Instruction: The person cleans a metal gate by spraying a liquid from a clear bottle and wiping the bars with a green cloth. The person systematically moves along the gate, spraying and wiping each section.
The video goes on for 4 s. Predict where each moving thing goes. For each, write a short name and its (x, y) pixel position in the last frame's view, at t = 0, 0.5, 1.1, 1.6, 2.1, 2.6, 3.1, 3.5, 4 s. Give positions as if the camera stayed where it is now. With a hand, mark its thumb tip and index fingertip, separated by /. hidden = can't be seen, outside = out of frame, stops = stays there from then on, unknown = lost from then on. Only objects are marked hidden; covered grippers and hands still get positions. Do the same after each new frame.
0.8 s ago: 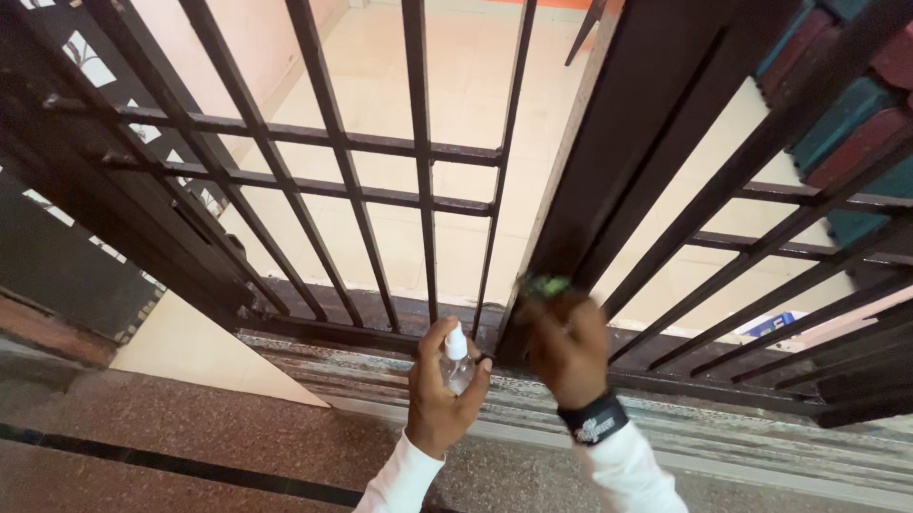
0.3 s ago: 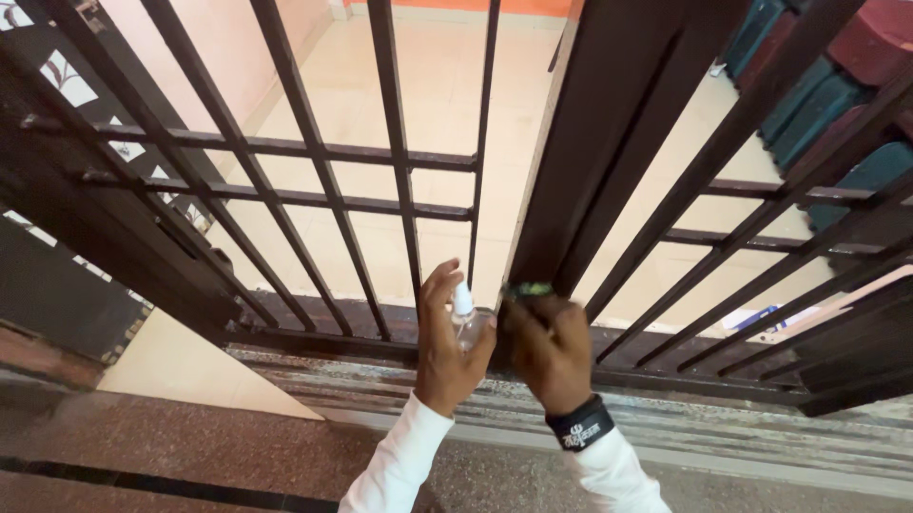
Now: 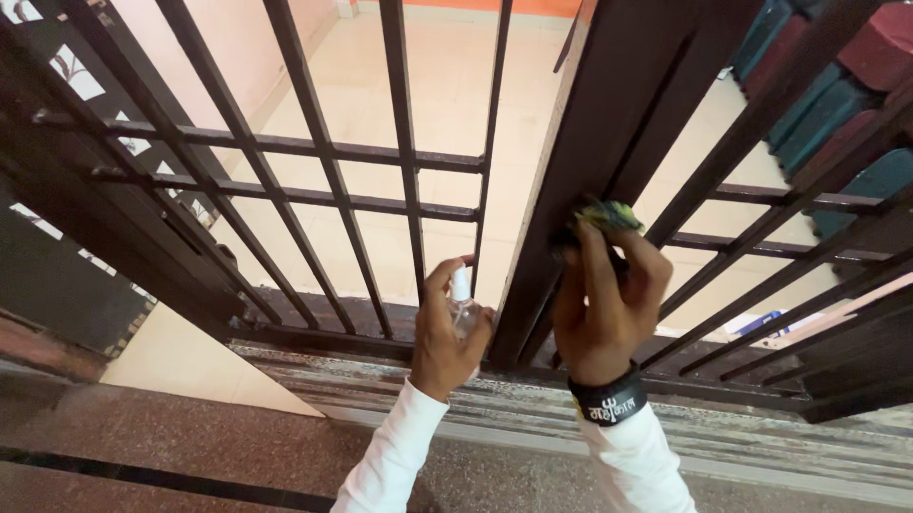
green cloth: (601, 225) (588, 235) (656, 287) (632, 238) (570, 321) (636, 244) (622, 280) (590, 293) (654, 239)
right hand: (574, 259)/(576, 232) (573, 257)/(579, 245) (619, 301)/(651, 289) (623, 240)/(641, 223) (567, 319)/(569, 314) (631, 244)/(641, 230) (615, 298)/(645, 270) (592, 288)/(594, 282) (647, 248)/(656, 236)

